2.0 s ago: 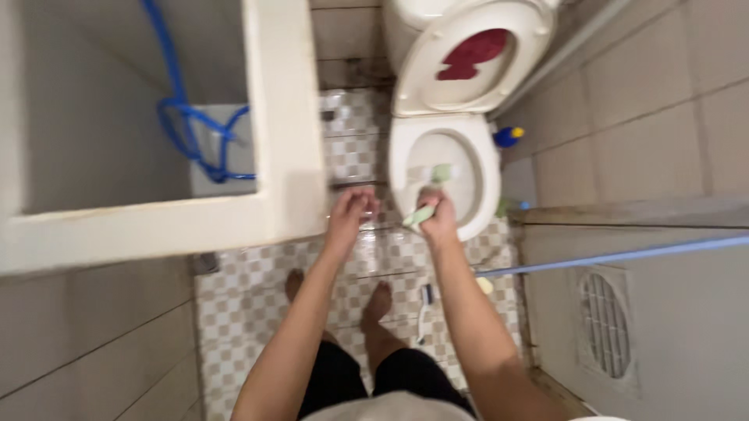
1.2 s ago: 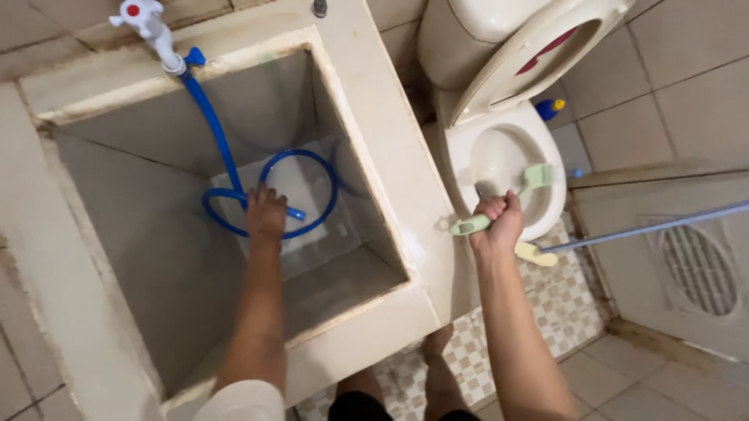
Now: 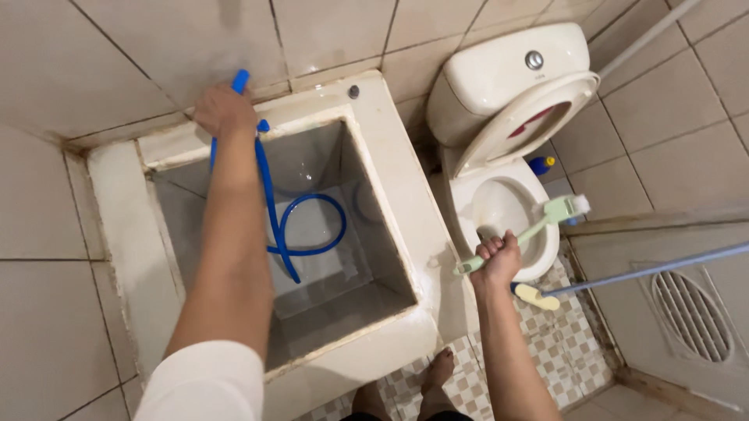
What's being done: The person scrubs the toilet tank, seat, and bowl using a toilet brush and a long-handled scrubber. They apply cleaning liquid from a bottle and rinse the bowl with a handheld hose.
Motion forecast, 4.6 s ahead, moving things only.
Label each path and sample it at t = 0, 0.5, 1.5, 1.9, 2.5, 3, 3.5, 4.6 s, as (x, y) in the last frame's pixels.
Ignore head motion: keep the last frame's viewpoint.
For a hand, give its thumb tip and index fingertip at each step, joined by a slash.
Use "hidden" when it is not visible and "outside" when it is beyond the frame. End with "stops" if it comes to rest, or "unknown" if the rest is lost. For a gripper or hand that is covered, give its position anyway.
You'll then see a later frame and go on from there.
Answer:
light green toilet brush: (521, 237) (511, 252) (585, 311) (592, 312) (609, 298) (582, 296) (531, 262) (489, 235)
blue water hose: (293, 251) (300, 255) (375, 309) (391, 338) (397, 315) (381, 298) (370, 306) (369, 316)
white tap handle with red dot: hidden (221, 97) (256, 137) (256, 137) (256, 137) (256, 137) hidden hidden
left hand: (245, 86)/(226, 96) (277, 94)/(227, 93) (546, 272)/(532, 295) (530, 253)/(532, 277) (545, 251)/(548, 271) (531, 258)/(535, 272) (508, 239)/(512, 252) (494, 234)/(499, 242)
right hand: (511, 231)/(505, 239) (504, 250)/(499, 256) (585, 305)/(576, 311) (587, 311)/(579, 318) (613, 294)/(599, 301) (577, 292)/(575, 305) (527, 262)/(521, 271) (482, 252)/(483, 256)

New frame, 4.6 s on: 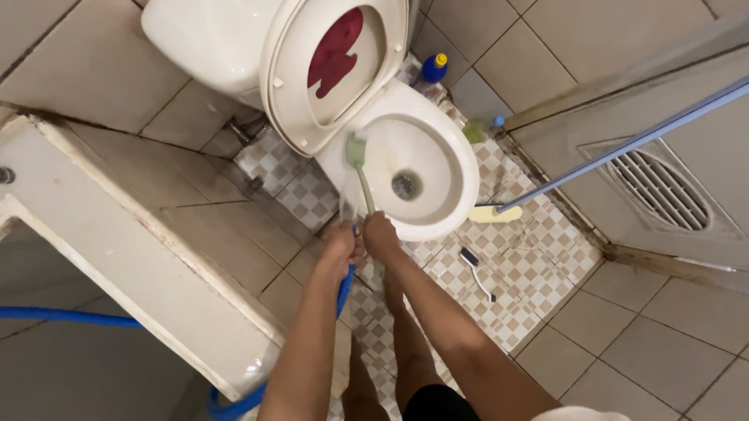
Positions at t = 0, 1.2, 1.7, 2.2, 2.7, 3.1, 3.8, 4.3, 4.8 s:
light green toilet brush: (370, 205) (435, 219) (476, 218) (477, 155) (436, 144) (406, 170) (410, 161) (444, 213) (461, 193)
blue water hose: (222, 409) (225, 416) outside outside (281, 410) outside (282, 417) (303, 398) (329, 387)
left hand: (348, 222)/(356, 232) (394, 257)/(401, 268) (437, 247)/(441, 259) (420, 202)/(427, 215) (388, 202)/(397, 212) (371, 217)/(380, 225) (390, 216)/(401, 228) (408, 234)/(414, 243) (404, 233)/(409, 243)
right hand: (368, 233)/(374, 235) (438, 228)/(443, 236) (491, 225)/(494, 224) (470, 165)/(472, 165) (437, 148)/(446, 153) (409, 176)/(416, 177) (413, 163)/(419, 162) (438, 211)/(454, 228) (456, 196)/(467, 200)

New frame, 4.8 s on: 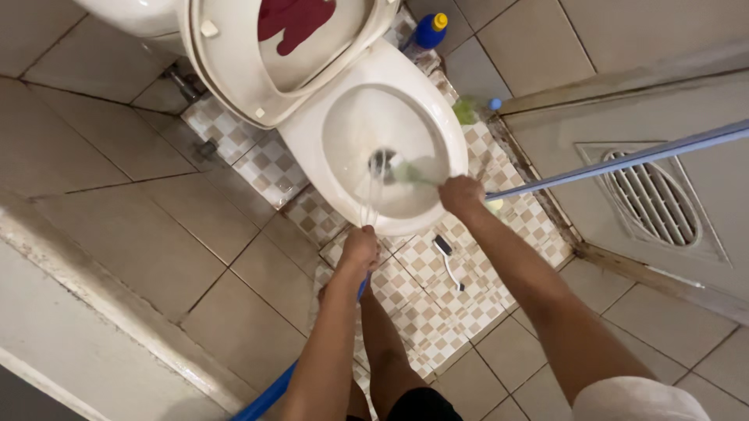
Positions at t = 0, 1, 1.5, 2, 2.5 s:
light green toilet brush: (442, 186) (392, 193) (345, 171) (371, 212) (378, 241)
blue water hose: (260, 405) outside outside outside outside
left hand: (371, 228)/(376, 241) (346, 216)/(351, 232) (286, 217)/(292, 232) (329, 237)/(336, 249) (295, 218)/(303, 235)
right hand: (437, 189)/(448, 194) (400, 195)/(410, 213) (337, 184)/(345, 187) (371, 215)/(367, 236) (382, 244)/(377, 265)

